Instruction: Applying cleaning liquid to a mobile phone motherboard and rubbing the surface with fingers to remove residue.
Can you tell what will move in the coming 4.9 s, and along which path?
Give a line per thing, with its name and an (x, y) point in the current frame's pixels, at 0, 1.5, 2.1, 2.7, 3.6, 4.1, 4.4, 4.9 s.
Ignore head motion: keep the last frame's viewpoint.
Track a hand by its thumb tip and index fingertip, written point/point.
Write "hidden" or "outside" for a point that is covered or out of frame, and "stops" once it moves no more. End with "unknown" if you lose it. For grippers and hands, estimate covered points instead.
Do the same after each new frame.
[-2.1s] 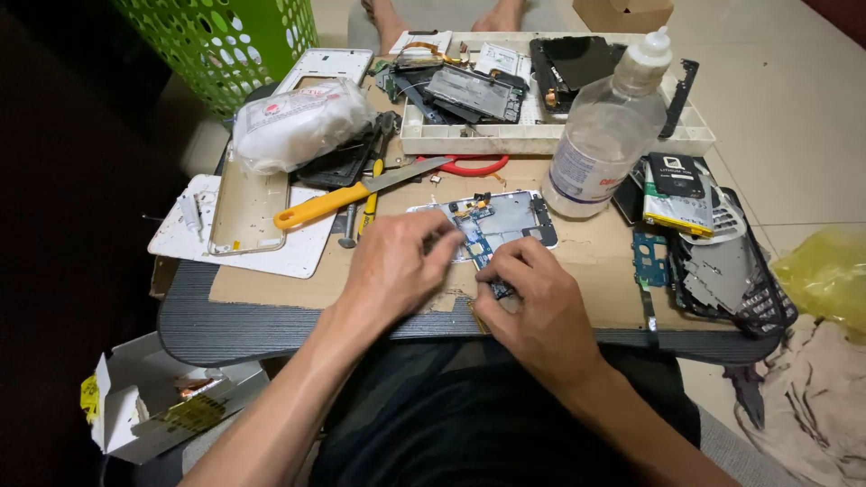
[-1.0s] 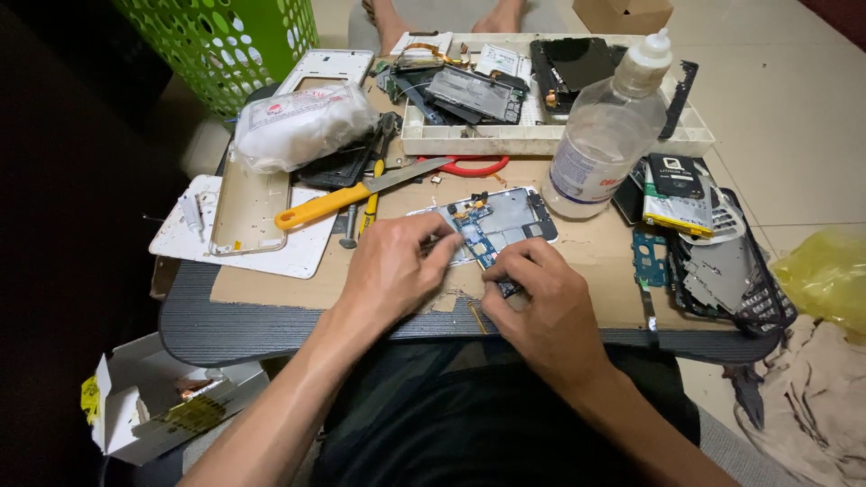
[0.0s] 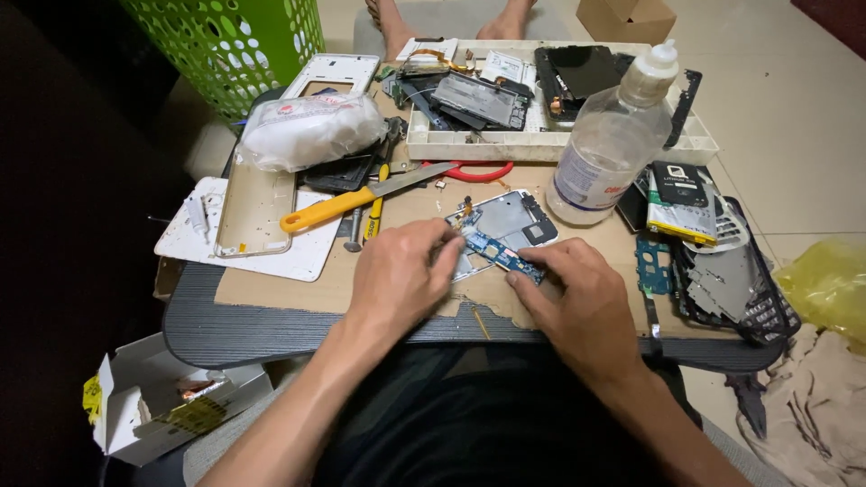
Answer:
left hand: (455, 245)/(454, 249) (461, 249)/(459, 263) (456, 252)/(451, 257) (443, 245)/(439, 251) (464, 265)/(459, 272) (438, 233)/(441, 254) (443, 246)/(443, 255) (459, 256)/(454, 260)

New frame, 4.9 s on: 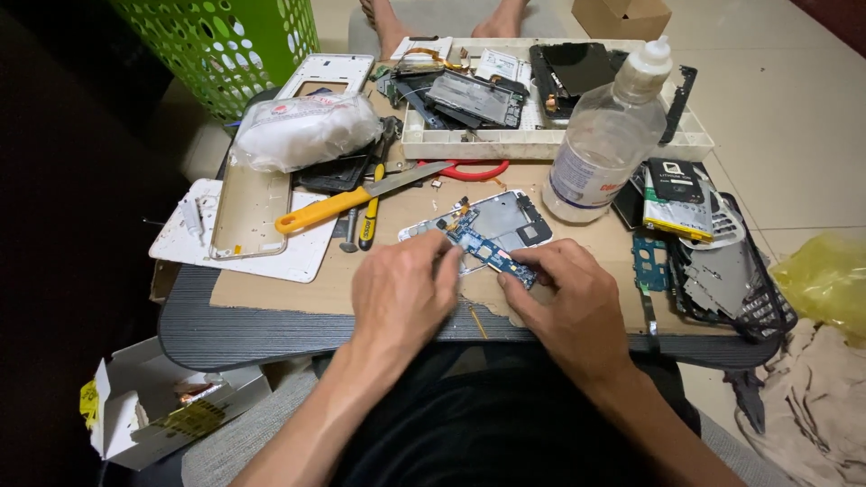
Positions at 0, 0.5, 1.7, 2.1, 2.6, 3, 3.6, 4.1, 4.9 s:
left hand: (454, 255)/(449, 259) (458, 255)/(450, 266) (460, 244)/(454, 247) (461, 245)/(457, 247) (469, 250)/(465, 253) (489, 266)/(482, 272) (479, 258)/(471, 263) (488, 262)/(481, 276) (463, 265)/(461, 277)

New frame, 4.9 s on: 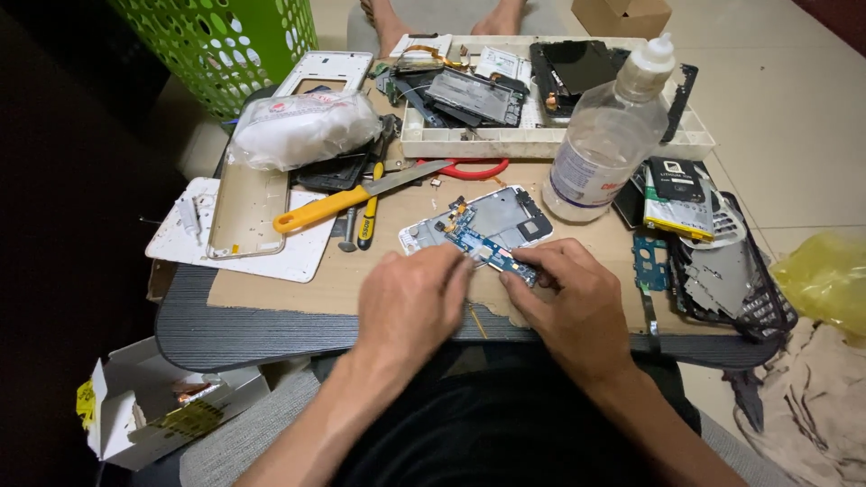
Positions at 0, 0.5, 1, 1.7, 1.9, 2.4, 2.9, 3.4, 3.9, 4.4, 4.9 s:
left hand: (465, 265)/(463, 276) (444, 255)/(439, 262) (444, 256)/(440, 264) (452, 245)/(451, 258) (465, 247)/(455, 257) (451, 230)/(443, 238) (432, 239)/(428, 244) (450, 255)/(445, 258) (448, 250)/(448, 257) (443, 244)/(437, 251) (441, 243)/(437, 251)
right hand: (509, 278)/(515, 251) (502, 278)/(516, 241) (489, 258)/(478, 243) (483, 262)/(483, 238) (486, 260)/(485, 235) (484, 258)/(478, 240) (509, 244)/(489, 234) (482, 259)/(477, 237) (484, 257)/(480, 236) stops

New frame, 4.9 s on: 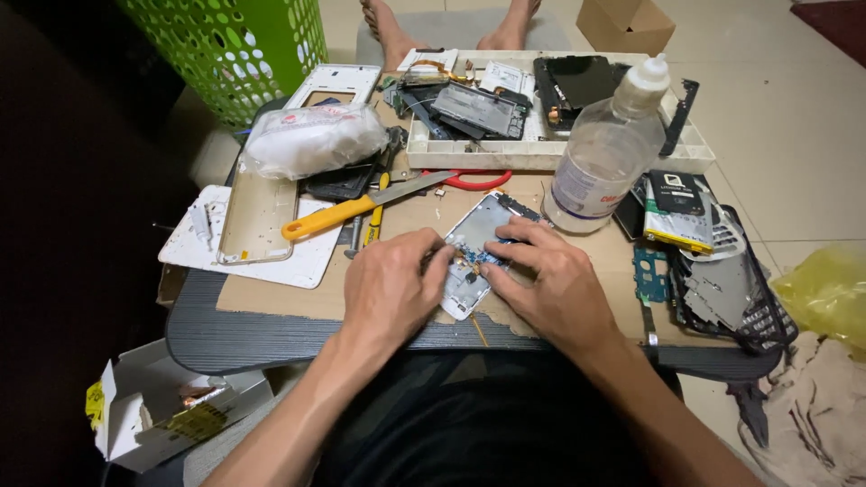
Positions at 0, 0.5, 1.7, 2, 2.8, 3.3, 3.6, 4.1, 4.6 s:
left hand: (444, 254)/(440, 262) (447, 251)/(446, 261) (441, 257)/(439, 266) (450, 258)/(444, 267) (461, 265)/(459, 269) (456, 259)/(449, 263) (463, 272)/(456, 279) (459, 272)/(455, 278) (449, 259)/(441, 269)

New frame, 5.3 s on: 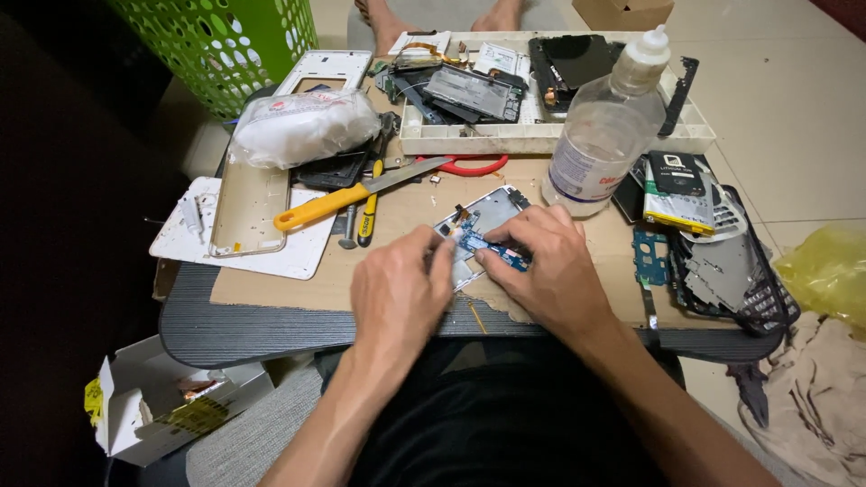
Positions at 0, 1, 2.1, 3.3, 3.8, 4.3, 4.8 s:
blue phone motherboard: (483, 245) (484, 248) (469, 249) (461, 221) stops
left hand: (449, 247)/(443, 255) (458, 245)/(449, 251) (432, 239)/(424, 242) (445, 240)/(442, 245) (469, 256)/(463, 257) (457, 240)/(454, 246) (473, 253)/(472, 259)
right hand: (481, 251)/(485, 240) (477, 254)/(483, 241) (507, 257)/(511, 234) (488, 254)/(496, 240) stops

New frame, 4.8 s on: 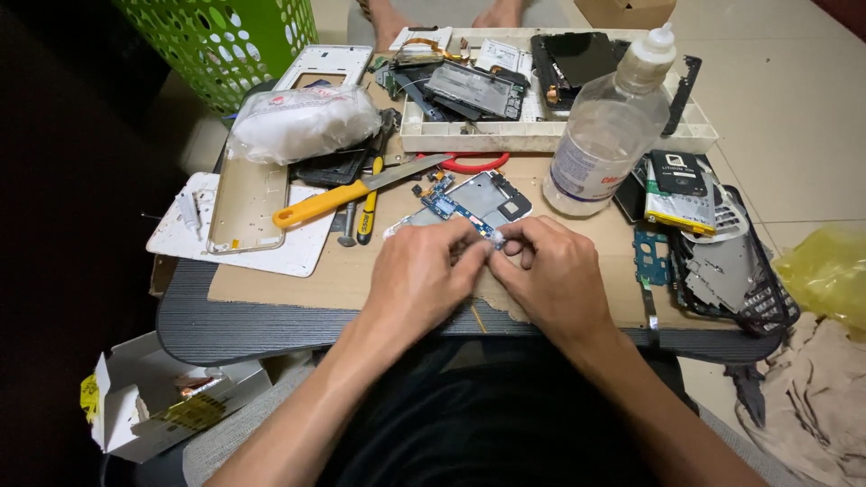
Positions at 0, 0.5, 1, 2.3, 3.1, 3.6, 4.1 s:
left hand: (478, 250)/(476, 256) (451, 226)/(446, 231) (445, 226)/(442, 229) (480, 248)/(479, 257) (468, 235)/(463, 238) (470, 243)/(465, 245) (443, 232)/(442, 236)

